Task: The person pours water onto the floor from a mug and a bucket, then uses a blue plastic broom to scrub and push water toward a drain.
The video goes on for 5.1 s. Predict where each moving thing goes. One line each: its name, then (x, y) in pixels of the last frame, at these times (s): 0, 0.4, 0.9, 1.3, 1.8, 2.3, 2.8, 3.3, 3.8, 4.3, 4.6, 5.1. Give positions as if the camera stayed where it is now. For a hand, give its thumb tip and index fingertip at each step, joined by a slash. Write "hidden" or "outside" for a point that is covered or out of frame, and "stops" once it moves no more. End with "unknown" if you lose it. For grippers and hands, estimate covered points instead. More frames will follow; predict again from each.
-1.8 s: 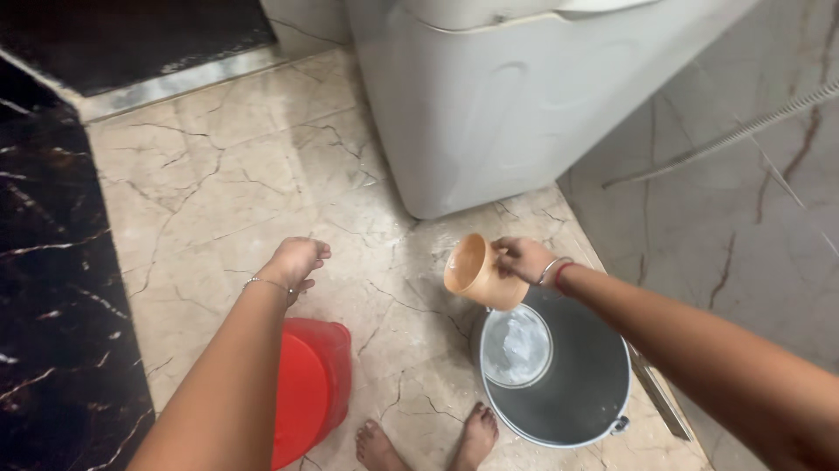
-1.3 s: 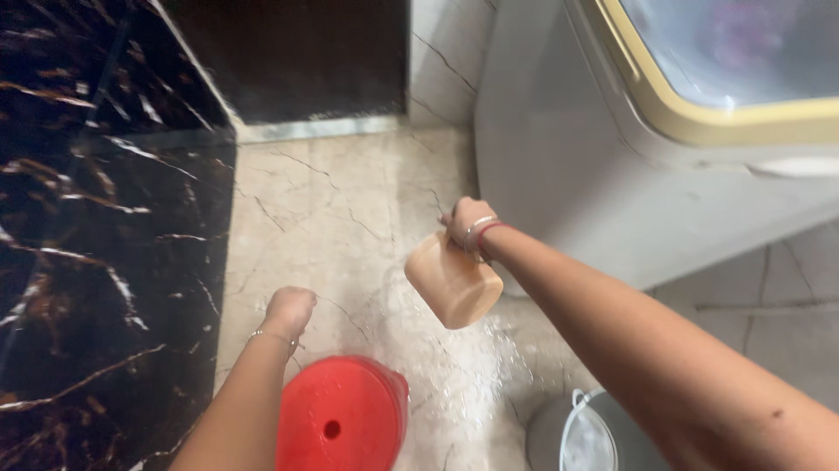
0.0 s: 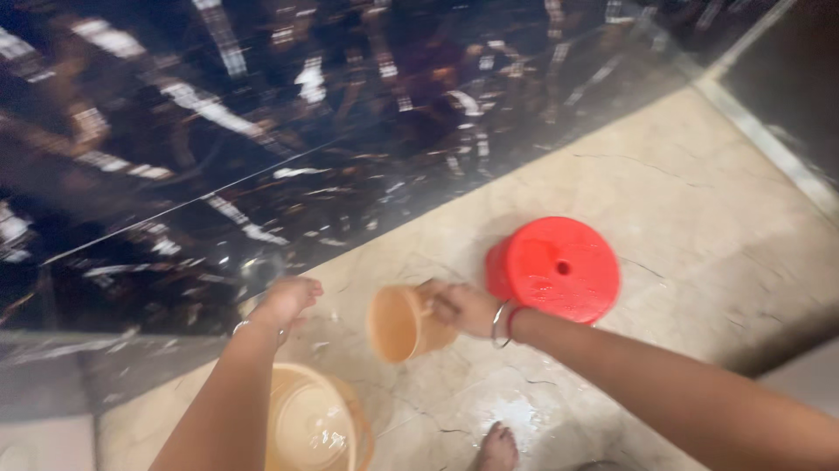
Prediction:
peach plastic mug: (409, 322) (297, 402) (311, 351) (299, 391) (332, 325) (538, 228) (458, 234) (324, 253) (336, 211) (252, 249) (307, 224) (510, 278)
large peach plastic bucket: (315, 421) (315, 421) (302, 366) (288, 418) (288, 418) (288, 418) (288, 418) (288, 418) (288, 418) (288, 418) (288, 418) hidden
left hand: (312, 286)/(320, 285) (207, 399)/(214, 389) (200, 383)/(207, 371) (195, 430)/(191, 416) (218, 365)/(225, 349) (272, 321)/(279, 314) (279, 293)/(282, 292) (196, 301)/(203, 297) (130, 346)/(136, 334) (120, 344)/(128, 331) (184, 333)/(189, 329) (339, 334)/(340, 330)
right hand: (433, 307)/(419, 294) (312, 394)/(292, 370) (328, 361)/(304, 343) (318, 379)/(311, 368) (377, 312)/(363, 297) (561, 215)/(551, 210) (477, 221)/(467, 218) (340, 231)/(331, 235) (343, 190)/(335, 192) (269, 223)/(257, 227) (325, 193)/(314, 196) (521, 255)/(516, 264)

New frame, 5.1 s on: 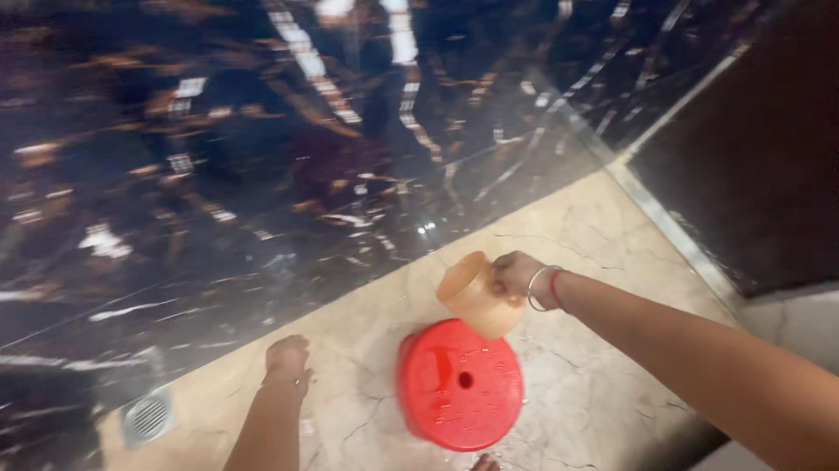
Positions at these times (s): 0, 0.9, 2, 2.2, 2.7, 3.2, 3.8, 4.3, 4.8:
peach plastic mug: (478, 296) (673, 289) (742, 280) (806, 276) (813, 276) outside outside outside hidden
left hand: (302, 336)/(303, 330) (445, 220)/(445, 216) (572, 159)/(574, 160) (620, 153)/(619, 154) (651, 151)/(652, 152) (609, 151)/(610, 152) (681, 134)/(675, 137) (723, 139)/(720, 141) (554, 143)/(559, 143)
right hand: (491, 273)/(486, 281) (707, 292)/(704, 286) (785, 284)/(773, 286) outside outside outside outside outside outside

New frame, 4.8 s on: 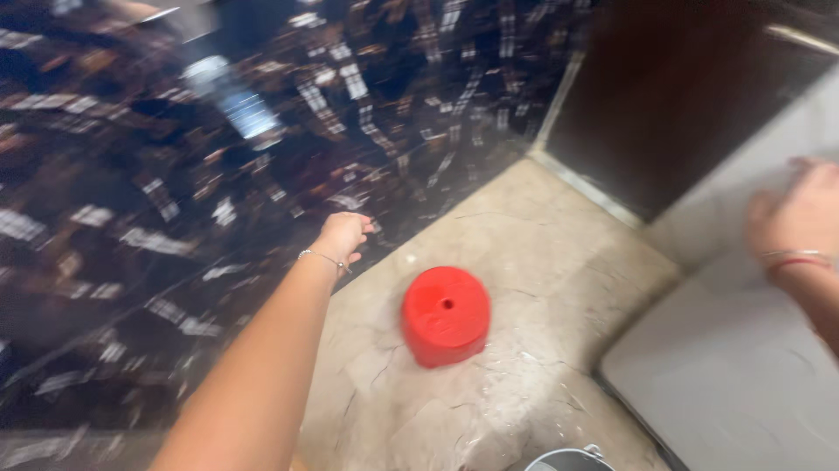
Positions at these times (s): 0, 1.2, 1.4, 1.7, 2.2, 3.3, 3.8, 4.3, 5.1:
large peach plastic bucket: hidden outside outside (125, 453) (211, 310) (220, 329) hidden hidden hidden
left hand: (360, 223)/(370, 223) outside outside outside (143, 371)/(127, 366) outside unknown
right hand: (720, 201)/(743, 177) (197, 391)/(179, 369) (187, 398)/(185, 379) (198, 361)/(200, 348) (288, 258)/(292, 245) (86, 386)/(86, 379) outside unknown

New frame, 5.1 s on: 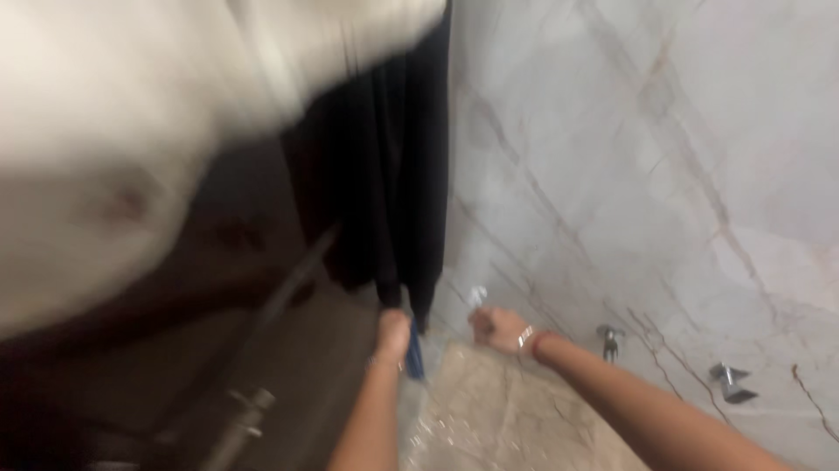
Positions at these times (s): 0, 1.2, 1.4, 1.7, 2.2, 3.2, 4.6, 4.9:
blue plastic broom with grey handle: (412, 347) (524, 317) (541, 347) (576, 394) (467, 366) (455, 400) outside outside
left hand: (412, 330)/(410, 332) (529, 323)/(525, 299) (553, 369)/(552, 343) (593, 442)/(605, 413) (468, 349)/(467, 331) (465, 351)/(460, 345) (590, 396)/(583, 389) (621, 409)/(613, 403)
right hand: (473, 340)/(471, 325) (542, 324)/(554, 320) (561, 371)/(570, 367) (601, 448)/(611, 452) (491, 413)/(495, 401) (523, 460)/outside outside outside

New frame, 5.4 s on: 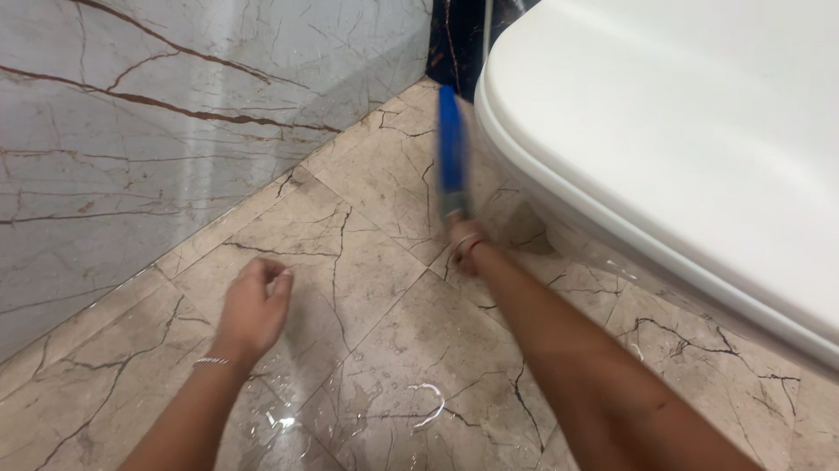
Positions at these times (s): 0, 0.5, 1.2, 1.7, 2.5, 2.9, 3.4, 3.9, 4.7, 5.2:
blue plastic broom with grey handle: (454, 164) (397, 187) (464, 168) (496, 161) (436, 222) (321, 338) (289, 309) (380, 284) (67, 459) outside
left hand: (286, 272)/(279, 272) (279, 277)/(271, 277) (289, 294)/(281, 281) (284, 299)/(276, 286) (208, 331)/(200, 318) (214, 331)/(207, 318) (187, 306)/(178, 295) (108, 365)/(103, 351) outside outside
right hand: (450, 215)/(451, 238) (418, 228)/(428, 246) (457, 210)/(453, 233) (471, 202)/(463, 226) (492, 278)/(507, 288) (412, 396)/(435, 381) (356, 379)/(386, 381) (433, 333)/(460, 337) outside/(200, 461) outside/(163, 452)

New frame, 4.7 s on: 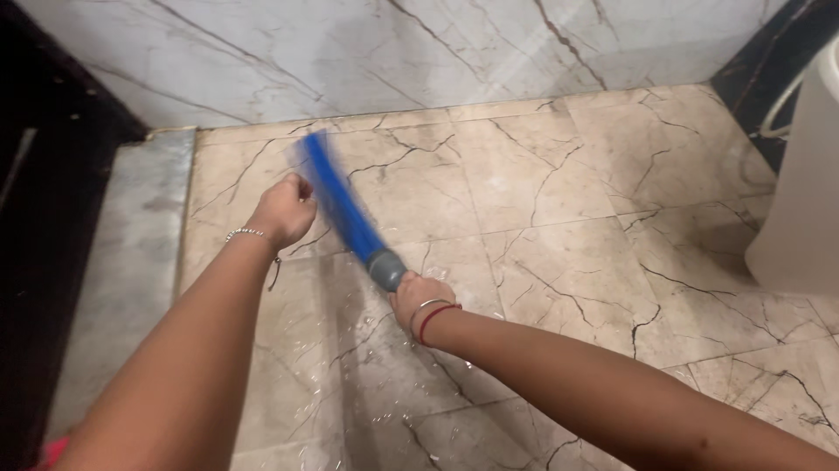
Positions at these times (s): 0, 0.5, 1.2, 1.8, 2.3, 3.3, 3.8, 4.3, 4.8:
blue plastic broom with grey handle: (351, 222) (297, 232) (293, 210) (305, 197) (289, 248) (318, 373) (341, 419) (293, 254) (321, 302)
left hand: (308, 198)/(304, 189) (250, 223)/(248, 215) (220, 233)/(222, 225) (210, 251)/(214, 239) (202, 252)/(207, 238) (80, 402)/(81, 378) (87, 396)/(90, 368) (87, 382)/(93, 359) (124, 362)/(127, 339)
right hand: (393, 286)/(414, 282) (368, 266)/(391, 260) (353, 251)/(379, 255) (355, 243)/(382, 248) (374, 272)/(405, 270) (437, 361)/(450, 333) (465, 365)/(462, 337) (400, 256)/(433, 244) (438, 285)/(455, 262)

